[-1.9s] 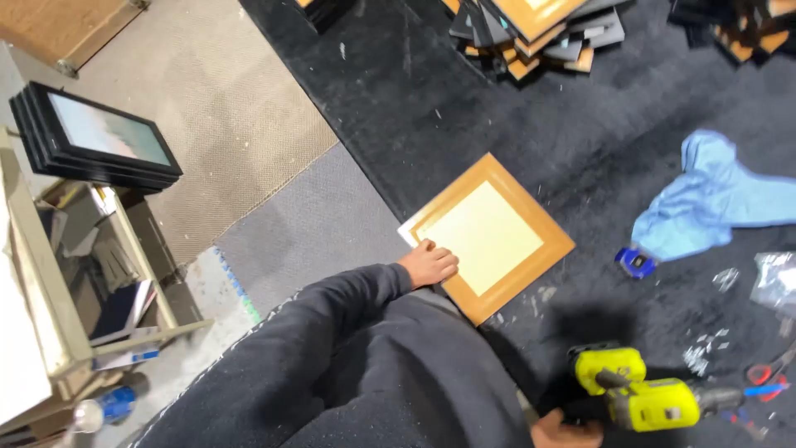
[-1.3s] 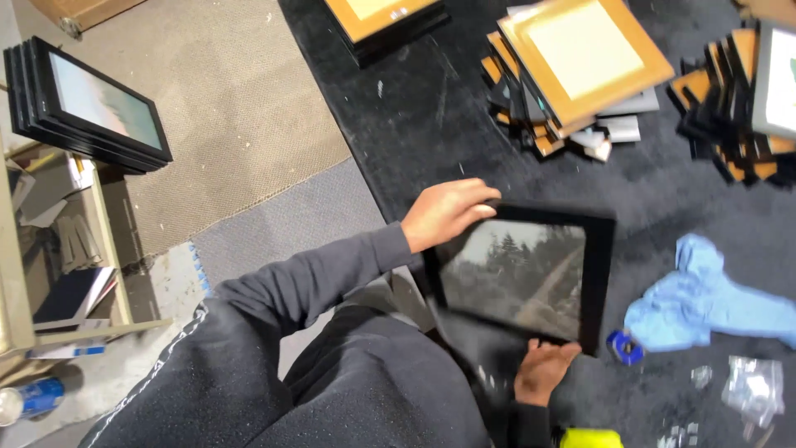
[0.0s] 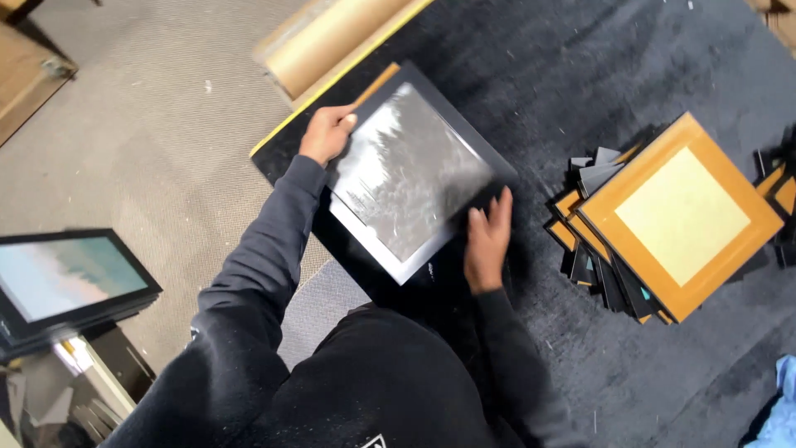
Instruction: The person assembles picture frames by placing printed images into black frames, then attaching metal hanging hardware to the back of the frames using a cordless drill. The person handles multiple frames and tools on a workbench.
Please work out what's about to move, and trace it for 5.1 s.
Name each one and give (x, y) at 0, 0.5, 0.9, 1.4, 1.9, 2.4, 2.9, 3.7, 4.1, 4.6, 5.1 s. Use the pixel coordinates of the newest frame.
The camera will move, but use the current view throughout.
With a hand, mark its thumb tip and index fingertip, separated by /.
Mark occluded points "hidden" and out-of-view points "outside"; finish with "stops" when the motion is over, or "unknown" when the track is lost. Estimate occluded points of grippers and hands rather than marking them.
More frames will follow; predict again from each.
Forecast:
black frame with grey forest print: (413, 173) (411, 147) (411, 147) (407, 156) (405, 158) (407, 143) (412, 159) (422, 163) (409, 157) (398, 156) (394, 156)
left hand: (352, 116)/(358, 107) (352, 109)/(353, 95) (353, 104)/(355, 91) (349, 105)/(352, 95) (353, 109)/(346, 93) (416, 81)/(427, 69) (437, 108)/(448, 107) (449, 100)/(460, 86) (345, 145)/(345, 127) (327, 137)/(323, 122) (335, 144)/(327, 118)
right hand: (472, 214)/(508, 192) (450, 180)/(493, 164) (448, 183)/(489, 165) (440, 195)/(485, 175) (441, 191)/(487, 181) (435, 237)/(424, 230) (420, 241)/(412, 267) (413, 238)/(406, 267) (433, 223)/(459, 212) (412, 222)/(446, 218) (688, 314)/(689, 319)

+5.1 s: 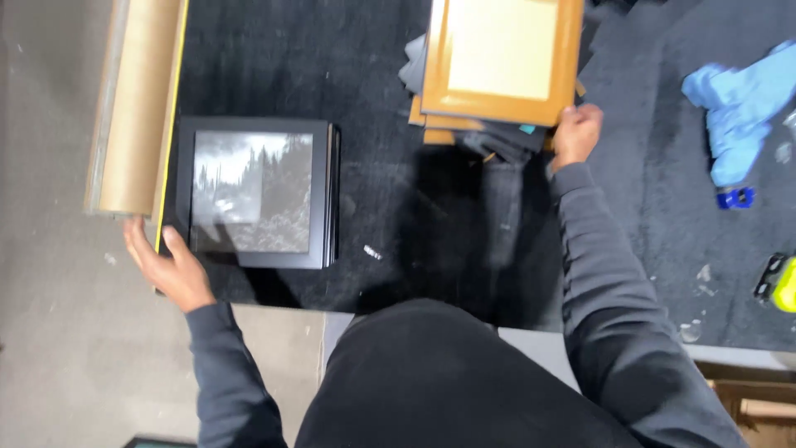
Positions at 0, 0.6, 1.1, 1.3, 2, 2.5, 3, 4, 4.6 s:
black frame with turquoise airplane print: (501, 47) (516, 37) (675, 185) (788, 230) (700, 262) (738, 214) (721, 243) (651, 245) (638, 241)
blue tape measure: (735, 197) (735, 197) (735, 197) (735, 197) (735, 197) (735, 197) (735, 197) (753, 203) (657, 342)
left hand: (165, 232)/(139, 218) (250, 266)/(234, 248) (559, 227)/(556, 125) (664, 206)/(621, 190) (652, 244)/(657, 244) (591, 272)/(599, 273) (601, 260)/(621, 261) (634, 283)/(623, 267) (715, 332)/(670, 312)
right hand: (573, 109)/(578, 111) (588, 68)/(582, 71) (743, 190)/(718, 172) outside (774, 260)/(752, 244) outside (783, 264)/(784, 244) (736, 212)/(778, 195) (677, 349)/(653, 309)

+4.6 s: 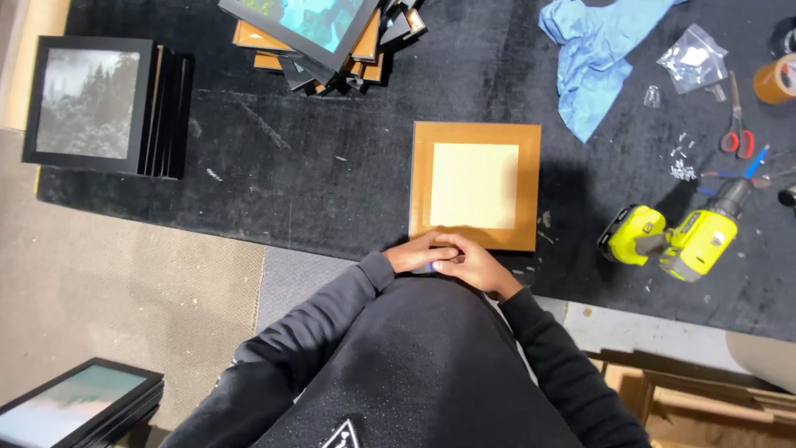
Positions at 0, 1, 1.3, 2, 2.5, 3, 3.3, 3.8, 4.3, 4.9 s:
blue tape measure: (429, 265) (383, 255) (384, 254) (392, 262) (436, 261) (547, 252) (558, 230) (575, 195) (592, 162) (592, 162)
small metal frame hanger: (654, 96) (654, 96) (654, 96) (654, 96) (654, 96) (654, 96) (654, 96) (660, 96) (619, 156) (555, 250)
left hand: (464, 251)/(456, 241) (395, 244)/(397, 252) (396, 239)/(397, 250) (396, 260)/(396, 270) (440, 263)/(434, 271) (580, 228)/(567, 234) (610, 205)/(598, 207) (640, 156)/(652, 134) (595, 163)/(592, 159) (532, 259)/(537, 242)
right hand: (433, 268)/(434, 234) (462, 239)/(469, 240) (461, 238)/(466, 238) (464, 267)/(463, 267) (582, 297)/(584, 292) (711, 254)/(715, 246) (703, 178)/(709, 166) (663, 104)/(675, 84) outside (572, 259)/(561, 233)

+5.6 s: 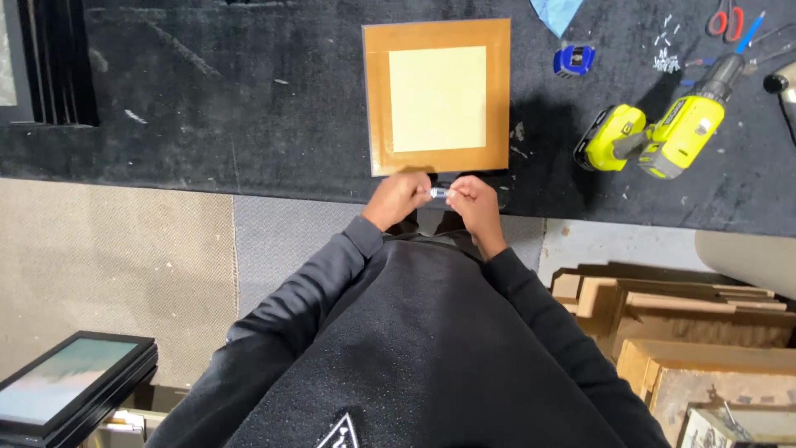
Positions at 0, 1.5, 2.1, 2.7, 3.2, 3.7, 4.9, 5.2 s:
lime green cordless drill: (674, 133) (674, 133) (674, 133) (717, 168) (728, 191) (720, 190) (513, 233) (520, 223)
small metal frame hanger: (439, 193) (436, 168) stops
small silver screw: hidden hidden hidden hidden hidden (667, 67) (398, 178) (403, 171)
left hand: (430, 197)/(426, 193) (431, 177)/(429, 165) (454, 122)/(462, 117) (658, 51)/(660, 43) (666, 35)/(665, 41) (668, 68)/(676, 57) (392, 182)/(395, 170) (401, 171)/(402, 163)
right hand: (452, 194)/(451, 186) (450, 168)/(448, 160) (610, 176)/(673, 178) (677, 175)/(710, 160) (697, 186)/(690, 178) (663, 191)/(690, 179) (498, 245)/(506, 221) (491, 244)/(502, 224)

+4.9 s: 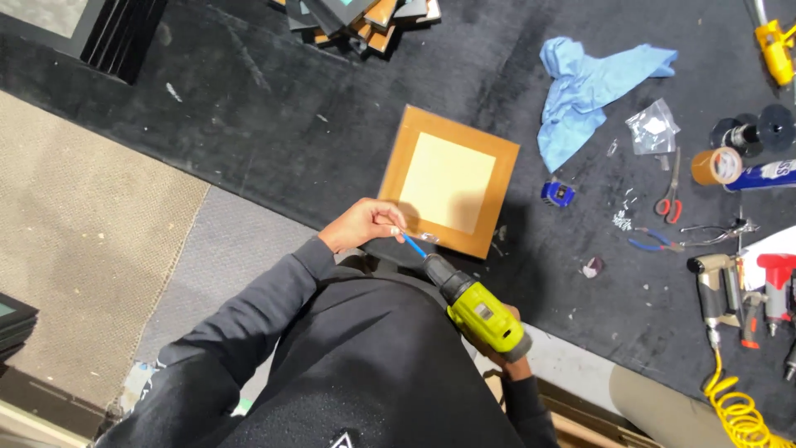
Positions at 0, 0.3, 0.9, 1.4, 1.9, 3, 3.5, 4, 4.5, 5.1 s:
lime green cordless drill: (484, 315) (497, 308) (485, 259) (476, 251) (470, 254) (467, 247) (468, 249) (484, 265) (669, 305) (667, 336)
small silver screw: (402, 233) (411, 228) (429, 234) (431, 235) (424, 228) (422, 224) (423, 225) hidden hidden hidden
left hand: (399, 234)/(406, 225) (412, 227)/(415, 221) (429, 234)/(447, 237) (426, 233)/(447, 238) (430, 230)/(441, 204) (427, 231)/(437, 202) (428, 232)/(438, 202) (429, 243)/(431, 230) (450, 242)/(442, 231) (620, 216)/(630, 214)
right hand: (467, 322)/(478, 303) (465, 319)/(476, 304) (470, 276)/(492, 278) (461, 269)/(486, 265) (458, 273)/(484, 268) (457, 267)/(482, 259) (454, 268)/(481, 262) (468, 279)/(493, 274) (635, 303)/(659, 299) (644, 320)/(660, 314)

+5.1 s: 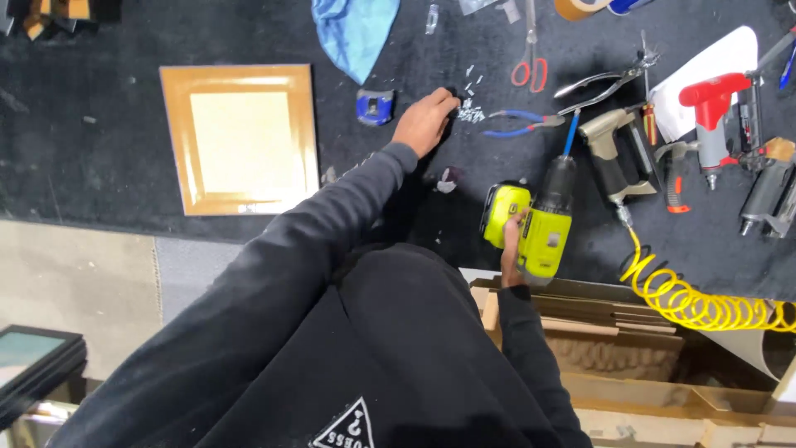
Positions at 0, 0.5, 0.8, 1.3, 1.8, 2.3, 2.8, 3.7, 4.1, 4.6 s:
lime green cordless drill: (542, 236) (542, 241) (532, 248) (480, 236) (363, 257) (266, 252) (215, 236) (176, 233) (196, 231) (206, 230)
small silver screw: hidden (454, 102) (416, 126) (334, 166) (222, 183) (174, 189) (211, 213) (147, 219) (166, 215) (177, 211)
left hand: (447, 114)/(455, 108) (454, 105)/(453, 101) (414, 126)/(418, 117) (295, 175)/(300, 168) (175, 190)/(186, 183) (172, 188)/(174, 182) (237, 197)/(244, 197) (226, 190)/(233, 192) (187, 194)/(195, 186) (180, 194)/(183, 181)
right hand: (518, 224)/(534, 212) (508, 225)/(518, 217) (496, 246)/(516, 225) (455, 243)/(478, 211) (346, 264)/(359, 234) (245, 274)/(267, 252) (206, 263)/(229, 248) (164, 260)/(192, 251) (190, 258)/(205, 230) (196, 259)/(221, 233)

